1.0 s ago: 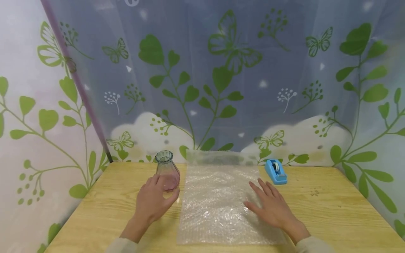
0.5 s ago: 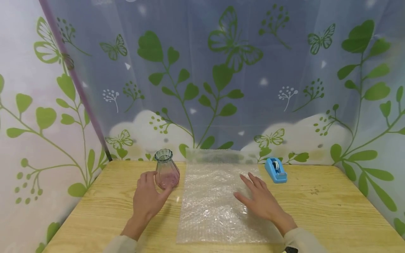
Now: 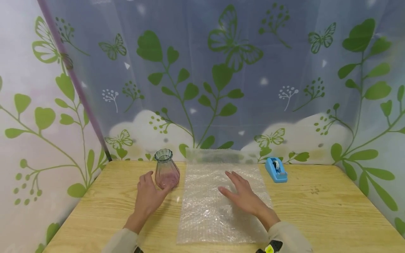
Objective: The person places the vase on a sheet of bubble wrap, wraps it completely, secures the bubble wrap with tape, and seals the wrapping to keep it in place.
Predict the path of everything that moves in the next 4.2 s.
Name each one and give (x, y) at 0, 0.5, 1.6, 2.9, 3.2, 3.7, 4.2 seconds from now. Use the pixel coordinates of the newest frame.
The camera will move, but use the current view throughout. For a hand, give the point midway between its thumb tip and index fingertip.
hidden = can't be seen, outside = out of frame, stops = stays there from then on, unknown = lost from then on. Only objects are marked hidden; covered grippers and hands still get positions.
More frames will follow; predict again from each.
purple and blue glass vase: (166, 169) (166, 169) (167, 169) (167, 164) (174, 165) (193, 171) (212, 185)
left hand: (164, 175) (164, 174) (169, 173) (171, 169) (177, 169) (192, 175) (204, 186)
right hand: (222, 176) (212, 175) (197, 180) (215, 172) (226, 169) (248, 167) (259, 171)

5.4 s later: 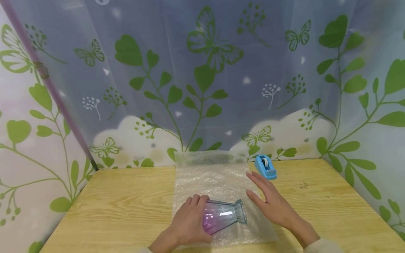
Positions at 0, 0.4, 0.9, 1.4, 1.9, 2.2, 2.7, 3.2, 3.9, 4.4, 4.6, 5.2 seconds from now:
purple and blue glass vase: (220, 216) (222, 218) (222, 219) (223, 219) (223, 218) (225, 214) (225, 214) (226, 214) (226, 216) (226, 220) stops
left hand: (210, 213) (210, 214) (211, 214) (211, 214) (212, 212) (209, 210) (210, 210) (213, 211) (211, 212) (213, 216) (213, 217) (215, 219)
right hand: (245, 179) (244, 182) (231, 203) (229, 213) (229, 215) (235, 208) (232, 210) (228, 206) (220, 210) (221, 216) (221, 217) (217, 218)

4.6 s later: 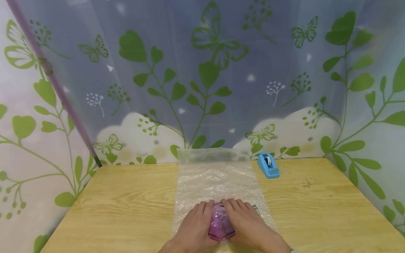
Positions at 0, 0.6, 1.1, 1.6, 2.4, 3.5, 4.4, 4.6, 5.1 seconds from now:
purple and blue glass vase: (228, 219) (228, 219) (227, 218) (227, 217) (229, 215) (228, 212) (227, 211) stops

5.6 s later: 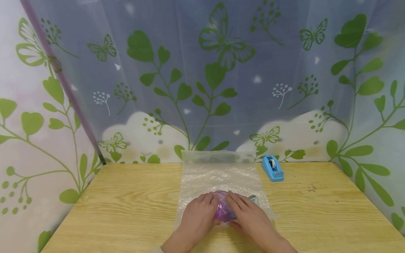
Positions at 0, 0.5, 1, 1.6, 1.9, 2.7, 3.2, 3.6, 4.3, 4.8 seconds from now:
purple and blue glass vase: (230, 206) (230, 204) (226, 200) (224, 198) (224, 200) (224, 204) stops
left hand: (218, 205) (218, 204) (216, 199) (217, 195) (216, 198) (217, 203) (216, 202) (213, 200) stops
right hand: (226, 204) (225, 203) (223, 199) (221, 195) (221, 197) (221, 199) (219, 200) (219, 200) (219, 200) (217, 209)

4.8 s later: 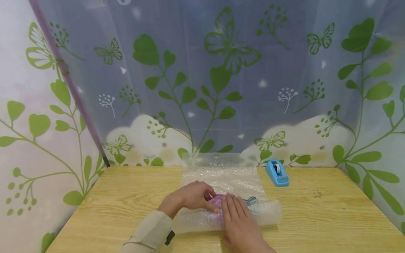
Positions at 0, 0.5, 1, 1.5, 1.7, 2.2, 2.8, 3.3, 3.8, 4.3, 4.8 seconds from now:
left hand: (217, 202) (219, 199) (217, 193) (218, 210) (217, 217) (215, 209) (217, 203) (215, 195) (212, 193) (215, 197) (215, 200)
right hand: (221, 214) (224, 207) (223, 206) (226, 200) (225, 201) (223, 203) (224, 203) (222, 202) (221, 200) (224, 200) (225, 197)

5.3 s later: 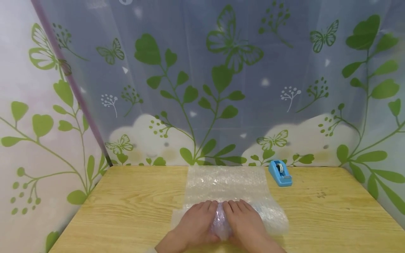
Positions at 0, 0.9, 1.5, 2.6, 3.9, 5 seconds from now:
purple and blue glass vase: (227, 219) (234, 226) (231, 223) (232, 221) (229, 228) (228, 227)
clear bubble wrap sheet: (229, 203) (231, 212) (232, 211) (233, 209) (226, 215) (227, 216)
left hand: (217, 214) (224, 226) (222, 225) (227, 218) (219, 229) (220, 225)
right hand: (226, 214) (232, 225) (230, 225) (232, 224) (225, 219) (224, 225)

